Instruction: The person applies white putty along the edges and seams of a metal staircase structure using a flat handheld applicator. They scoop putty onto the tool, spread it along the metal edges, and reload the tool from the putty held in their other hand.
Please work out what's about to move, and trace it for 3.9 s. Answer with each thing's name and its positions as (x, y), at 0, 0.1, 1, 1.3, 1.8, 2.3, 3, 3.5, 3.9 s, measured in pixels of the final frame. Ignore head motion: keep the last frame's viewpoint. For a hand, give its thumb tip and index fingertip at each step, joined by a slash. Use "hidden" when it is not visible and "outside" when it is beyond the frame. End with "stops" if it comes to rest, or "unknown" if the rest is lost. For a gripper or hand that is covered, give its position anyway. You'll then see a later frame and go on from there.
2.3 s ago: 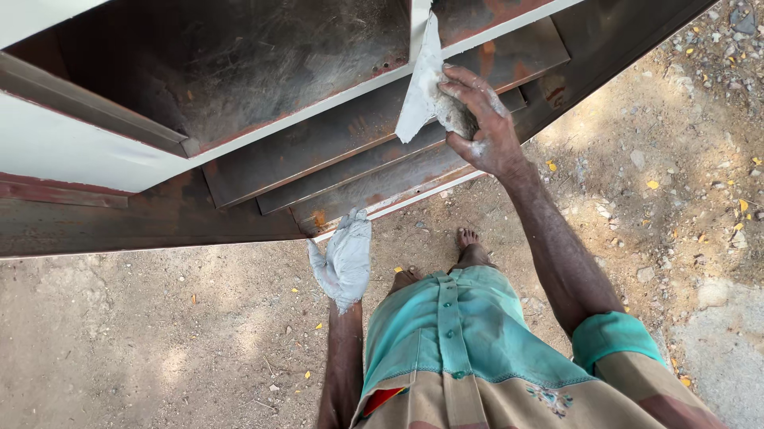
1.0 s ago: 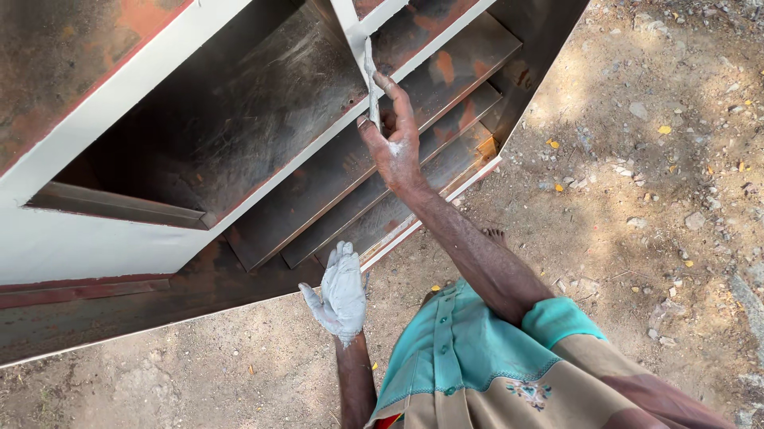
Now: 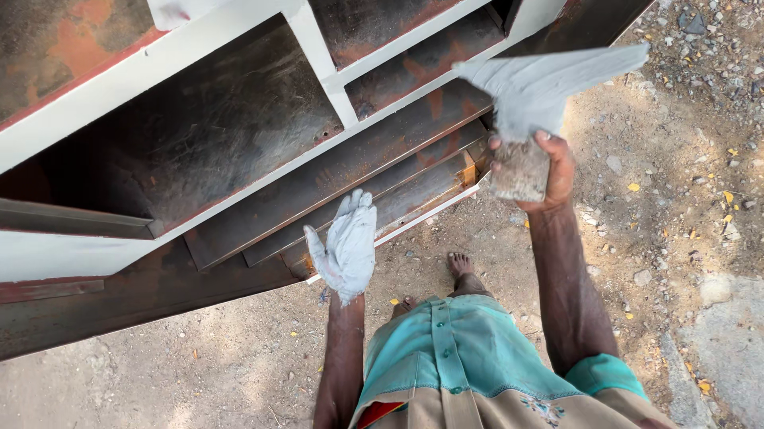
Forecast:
flat T-shaped putty scraper: (528, 113) (506, 158) (482, 215) (465, 241) (469, 286) (414, 303) (474, 253) (487, 258) (476, 267)
left hand: (303, 228)/(349, 196) (325, 205)/(376, 172) (405, 155)/(438, 153) (394, 183)/(418, 174) (350, 229)/(408, 213) (359, 254)/(419, 234) (362, 263)/(428, 263) (372, 233)/(407, 224) (384, 235)/(405, 218)
right hand: (538, 134)/(512, 110) (530, 181)/(490, 157) (495, 212)/(462, 199) (499, 226)/(467, 241) (513, 274)/(465, 285) (442, 346)/(422, 304) (502, 262)/(473, 250) (500, 278)/(487, 256) (489, 289)/(473, 263)

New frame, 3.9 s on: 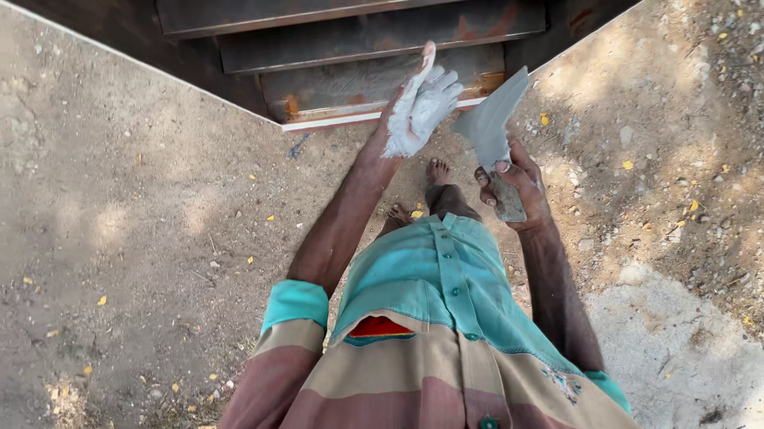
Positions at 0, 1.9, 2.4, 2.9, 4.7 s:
left hand: (412, 70)/(439, 65) (375, 175)/(399, 161) (367, 172)/(389, 162) (365, 175)/(386, 160) (374, 135)/(401, 118)

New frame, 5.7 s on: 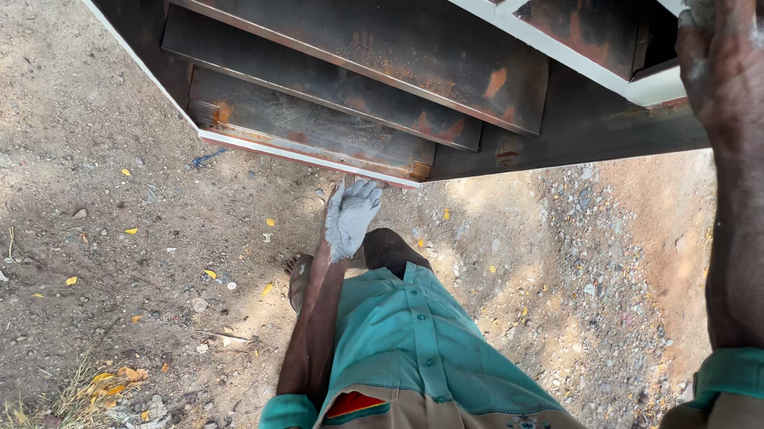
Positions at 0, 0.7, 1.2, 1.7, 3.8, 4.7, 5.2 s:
flat T-shaped putty scraper: hidden hidden hidden hidden hidden (472, 165) (374, 218)
left hand: (338, 184)/(364, 177) (328, 196)/(352, 193) (333, 187)/(359, 183) (324, 194)/(351, 187) (257, 167)/(295, 163) (308, 121)/(351, 128) (302, 110)/(362, 105)
right hand: (691, 32)/outside outside (715, 21)/outside (678, 11)/outside (584, 2)/outside (468, 203)/(472, 156) (375, 261)/(382, 212)

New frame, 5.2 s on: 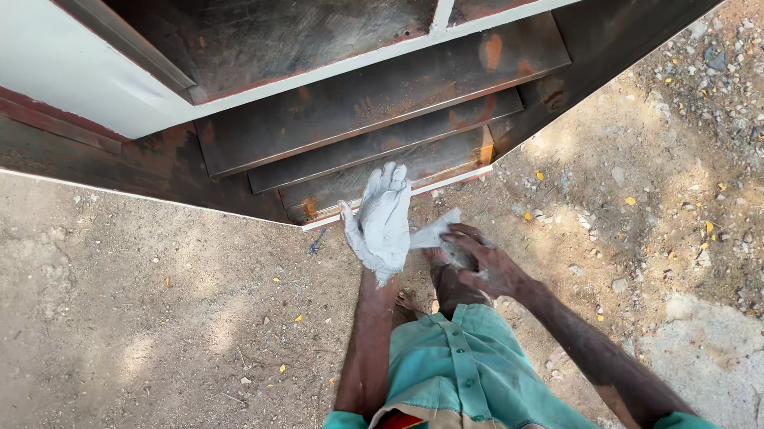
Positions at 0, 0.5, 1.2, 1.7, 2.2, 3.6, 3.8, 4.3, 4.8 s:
flat T-shaped putty scraper: (439, 238) (410, 132) (428, 104) (502, 195) outside (454, 198) (500, 132) (472, 113) (534, 80)
left hand: (339, 201)/(378, 166) (320, 270)/(347, 242) (327, 245)/(353, 218) (351, 196)/(401, 164) (341, 232)/(375, 203) (326, 175)/(373, 130) (318, 191)/(358, 156) (314, 270)/(345, 246) (321, 266)/(353, 243)
right hand: (460, 273)/(443, 230) (439, 174)/(419, 131) (448, 135)/(433, 95) (522, 204)/(490, 188) (565, 31)/outside (473, 228)/(458, 187) (498, 181)/(497, 136) (483, 154)/(481, 112) (561, 114)/(551, 79)

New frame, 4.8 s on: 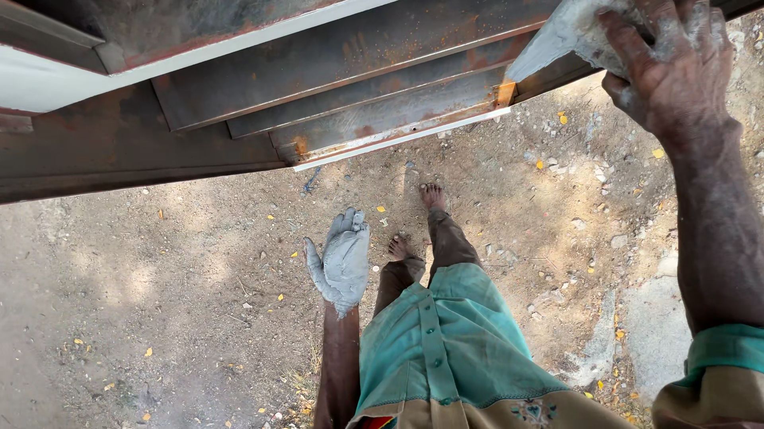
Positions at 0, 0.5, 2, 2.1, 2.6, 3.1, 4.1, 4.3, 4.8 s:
flat T-shaped putty scraper: (587, 30) (478, 109) (435, 70) (434, 64) (515, 140) (537, 66) (501, 169) (525, 186) outside
left hand: (304, 241)/(340, 213) (296, 212)/(339, 171) (289, 237)/(330, 205) (290, 237)/(332, 205) (296, 192)/(351, 144) (276, 176)/(345, 127) (287, 182)/(355, 122) (289, 167)/(367, 112) (267, 213)/(323, 163)
right hand: (612, 83)/(612, 35) (504, 163)/(491, 111) (441, 122)/(447, 62) (440, 114)/(444, 52) (516, 189)/(489, 138) (547, 137)/(560, 79) (520, 212)/(481, 175) (534, 209)/(501, 173) (481, 70)/outside

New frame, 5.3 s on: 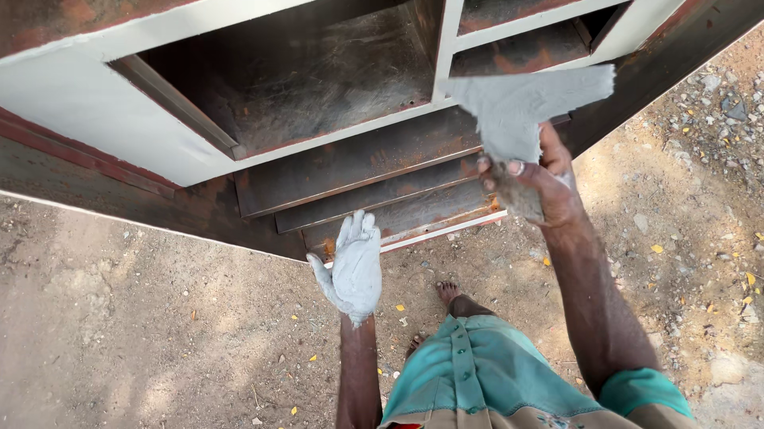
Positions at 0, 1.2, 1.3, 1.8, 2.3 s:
flat T-shaped putty scraper: (513, 125) (457, 123) (460, 94) (474, 183) (484, 277)
left hand: (307, 257)/(351, 216) (311, 307)/(350, 267) (313, 306)/(352, 265) (325, 266)/(369, 227) (346, 245)/(407, 230)
right hand: (509, 167)/(498, 128) (501, 118)/(458, 121) (516, 86)/(462, 93) (488, 213)/(464, 188) (489, 297)/(485, 269)

